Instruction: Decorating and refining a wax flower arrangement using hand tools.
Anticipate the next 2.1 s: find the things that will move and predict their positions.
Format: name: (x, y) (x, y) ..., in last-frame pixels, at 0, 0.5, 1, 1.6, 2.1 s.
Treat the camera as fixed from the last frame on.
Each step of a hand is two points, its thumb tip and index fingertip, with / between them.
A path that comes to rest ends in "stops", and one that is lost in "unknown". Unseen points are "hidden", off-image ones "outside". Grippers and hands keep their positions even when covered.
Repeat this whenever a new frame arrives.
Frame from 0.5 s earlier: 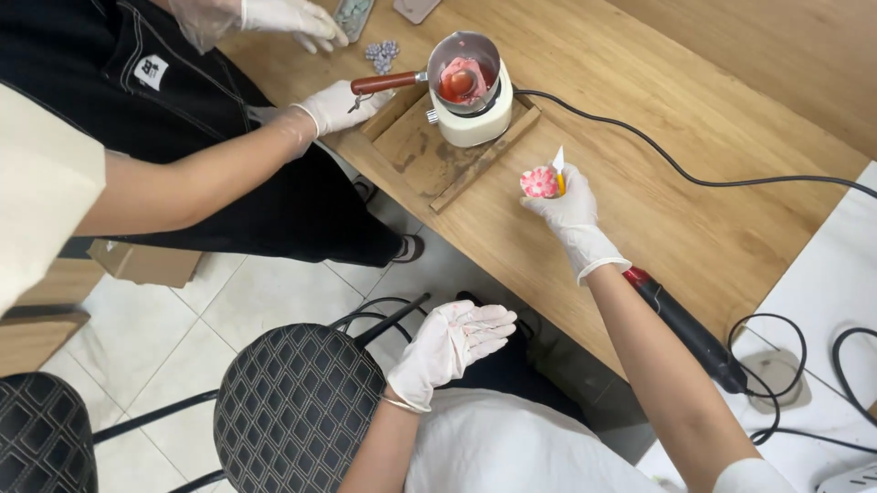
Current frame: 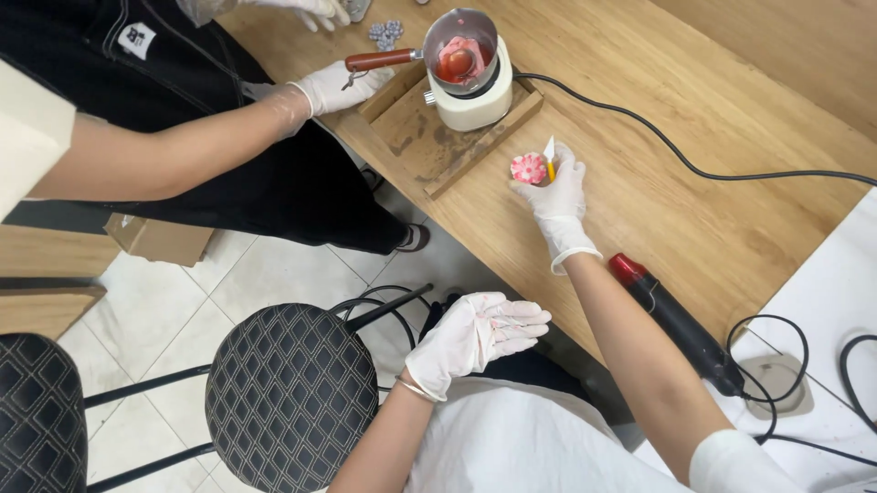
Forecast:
pink and white wax flower: (529, 168) (596, 423) (596, 423) (596, 423) hidden
small yellow-handled craft knife: (550, 160) (741, 377) outside outside outside
left hand: (495, 297)/(533, 310) (567, 347)/(601, 375) outside outside outside
right hand: (515, 186)/(557, 150) (748, 383)/(739, 358) outside outside outside

